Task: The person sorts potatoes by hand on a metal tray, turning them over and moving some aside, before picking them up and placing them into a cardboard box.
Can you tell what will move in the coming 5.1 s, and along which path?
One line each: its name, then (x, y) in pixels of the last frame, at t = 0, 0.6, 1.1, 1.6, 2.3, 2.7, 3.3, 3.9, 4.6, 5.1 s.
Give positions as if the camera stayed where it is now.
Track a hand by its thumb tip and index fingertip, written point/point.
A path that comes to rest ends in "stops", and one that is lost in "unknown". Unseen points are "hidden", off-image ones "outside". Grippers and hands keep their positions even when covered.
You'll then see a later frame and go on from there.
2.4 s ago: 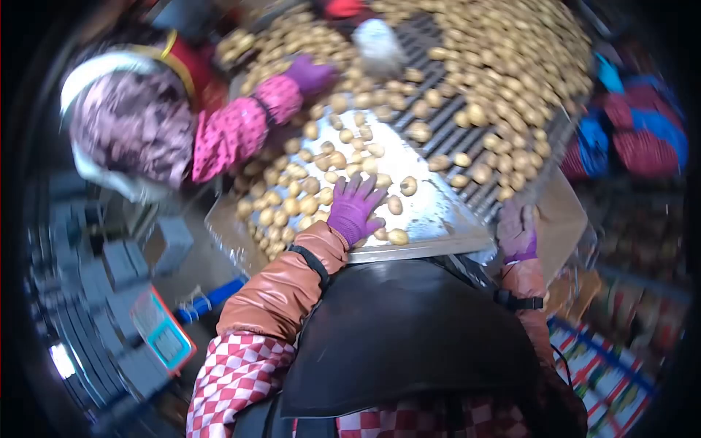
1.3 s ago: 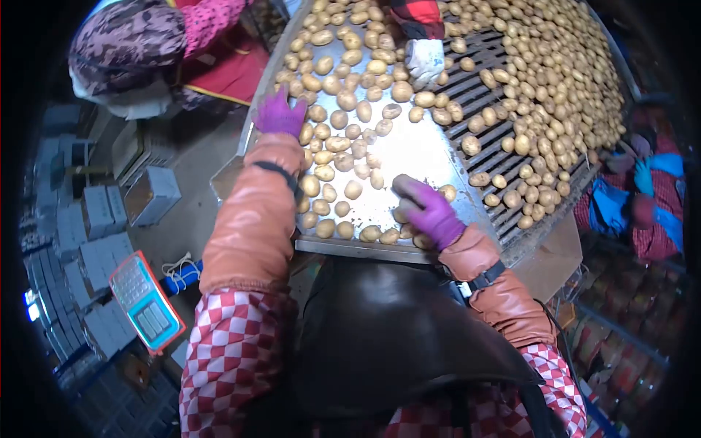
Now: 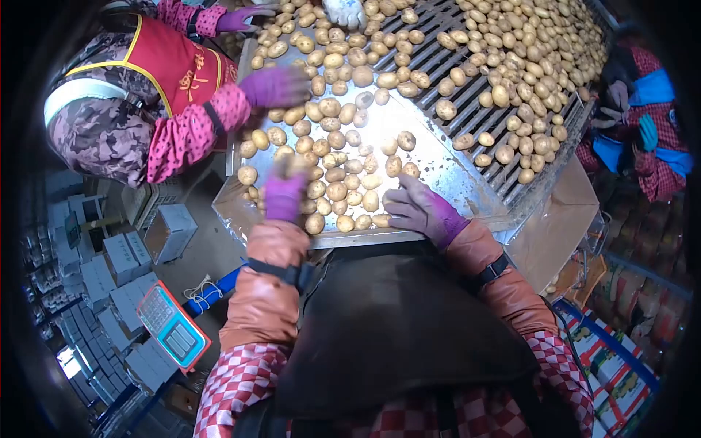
oval yellow potato: hidden hidden hidden hidden hidden (394, 154) (452, 186) (475, 196) (421, 184) hidden
left hand: (309, 169)/(297, 156) (321, 190)/(310, 176) (343, 227)/(331, 203) (272, 177)/(262, 165) (335, 212)/(332, 190) (288, 186)/(273, 182) (351, 189)/(349, 160) (319, 75)/(309, 57) (349, 212)/(338, 187) (302, 196)/(285, 180)
right hand: (410, 189)/(395, 180) (544, 211)/(552, 200) (357, 201)/(359, 178) (338, 190)/(332, 164) (426, 161)/(422, 144) (408, 179)/(401, 160) (457, 173)/(440, 173) (465, 206)/(475, 186) (410, 190)/(420, 170) (369, 156)/(380, 125)

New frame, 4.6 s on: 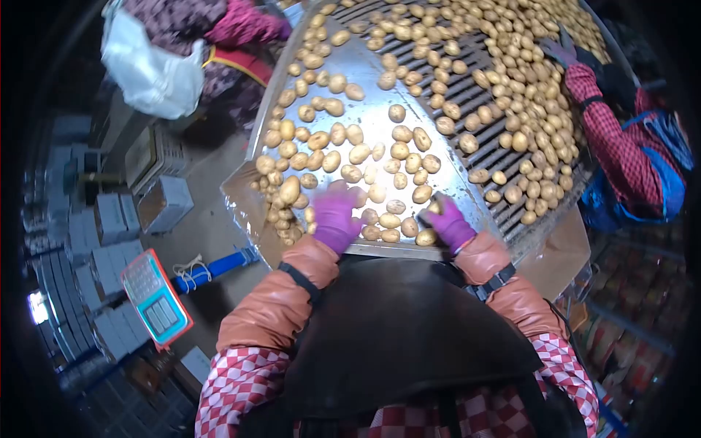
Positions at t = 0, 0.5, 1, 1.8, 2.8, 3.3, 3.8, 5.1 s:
left hand: (363, 221)/(357, 194) (320, 196)/(308, 176) (324, 189)/(321, 173) (380, 112)/(377, 96) (359, 210)/(361, 196) (349, 228)/(346, 200) (305, 237)/(298, 222) (341, 232)/(337, 210)
right hand: (424, 211)/(435, 194) (392, 171)/(408, 145) (422, 180)/(418, 172) (430, 121)/(409, 118) (538, 229)/(523, 216) (379, 219)/(385, 211) (342, 154)/(351, 122) (353, 189)/(347, 165)

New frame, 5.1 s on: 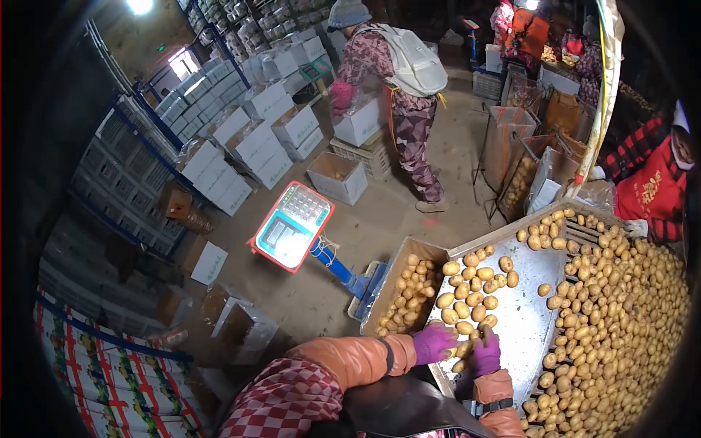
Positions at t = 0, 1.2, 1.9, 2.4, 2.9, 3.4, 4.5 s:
left hand: (446, 355)/(460, 342) (498, 324)/(506, 302) (404, 333)/(400, 317) (343, 375)/(342, 369) (343, 363)/(342, 363) (346, 356)/(342, 354) (379, 309)/(371, 307)
right hand: (477, 342)/(489, 326) (508, 386)/(512, 379) (465, 341)/(475, 321) (485, 321)/(481, 300) (490, 362)/(513, 346) (450, 318)/(452, 304) (440, 350)/(441, 344)

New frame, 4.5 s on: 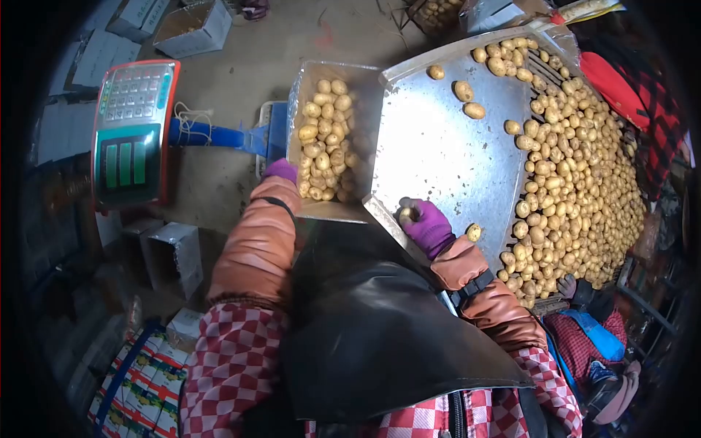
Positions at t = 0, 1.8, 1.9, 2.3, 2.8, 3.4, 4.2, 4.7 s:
plastic-lined cardboard box: (332, 140) (329, 147) (330, 148) (326, 147) (326, 146) (318, 142) (329, 132) (325, 135)
left hand: (294, 166)/(282, 165) (349, 156)/(354, 149) (352, 158)/(357, 150) (321, 180)/(332, 155) (324, 182)/(337, 158) (265, 147)/(255, 124) (324, 171)/(334, 157) (320, 191)/(317, 182)
right hand: (401, 213)/(398, 203) (345, 213)/(362, 209) (349, 215)/(366, 212) (367, 229)/(385, 225) (368, 237)/(385, 233) (354, 224)/(372, 219) (355, 227)/(363, 221) (343, 198)/(344, 193)

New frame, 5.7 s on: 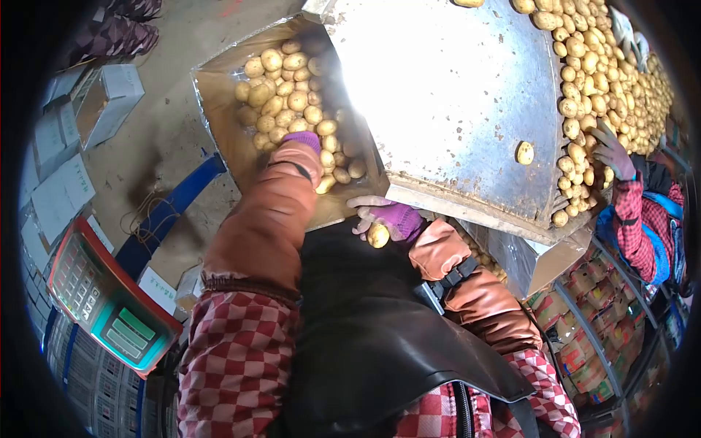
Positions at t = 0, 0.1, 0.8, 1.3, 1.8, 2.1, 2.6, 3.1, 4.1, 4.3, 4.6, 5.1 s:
oblong blemished potato: (378, 234) (377, 234) (393, 240) (372, 252) (413, 225) (460, 204) (541, 234) (571, 217) (581, 227) (597, 262) (595, 260) hidden
smooth yellow potato: hidden hidden (372, 219) (338, 233) (399, 186) (475, 171) (553, 194) (572, 210) hidden hidden hidden hidden
left hand: (318, 146)/(312, 135) (318, 153)/(309, 145) (325, 127)/(317, 102) (317, 169)/(320, 143) (302, 164)/(308, 160) (445, 213)/(439, 177) (535, 252)/(542, 215) (562, 229)/(578, 202) (573, 237)/(588, 218) (589, 270)/(610, 247) (589, 272)/(610, 246) (516, 137)/(512, 110)
right hand: (364, 211)/(351, 201) (365, 211)/(351, 197) (375, 215)/(361, 201) (340, 234)/(322, 210) (434, 177)/(394, 144) (504, 183)/(483, 139) (566, 198)/(550, 181) (579, 210)/(570, 209) (553, 307)/(557, 309) (575, 282)/(584, 268) (588, 267)/(598, 250) (586, 206)/(599, 202)

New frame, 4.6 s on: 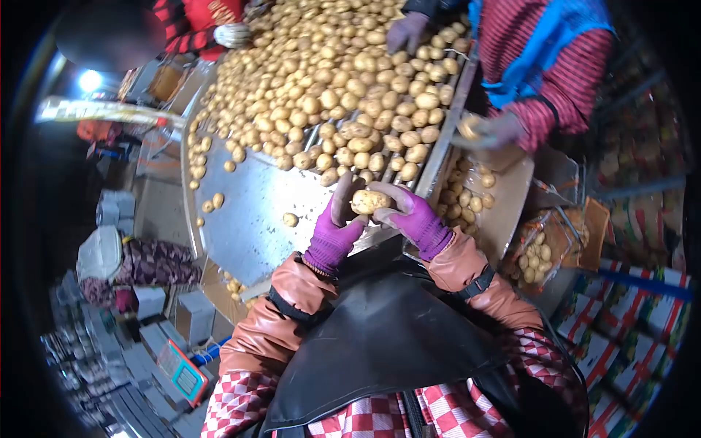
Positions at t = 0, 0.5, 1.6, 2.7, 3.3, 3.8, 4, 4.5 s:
left hand: (366, 223)/(348, 177) (252, 234)/(245, 226) (218, 241)/(209, 255) (217, 239)/(204, 248) (242, 255)/(231, 253) (251, 257)/(231, 255) unknown
right hand: (377, 214)/(372, 188) (369, 169)/(377, 144) (300, 67)/(299, 60) (308, 121)/(310, 103) (275, 141)/(270, 126) (276, 212)/(271, 195) (306, 149)/(311, 125) (244, 136)/(249, 119)

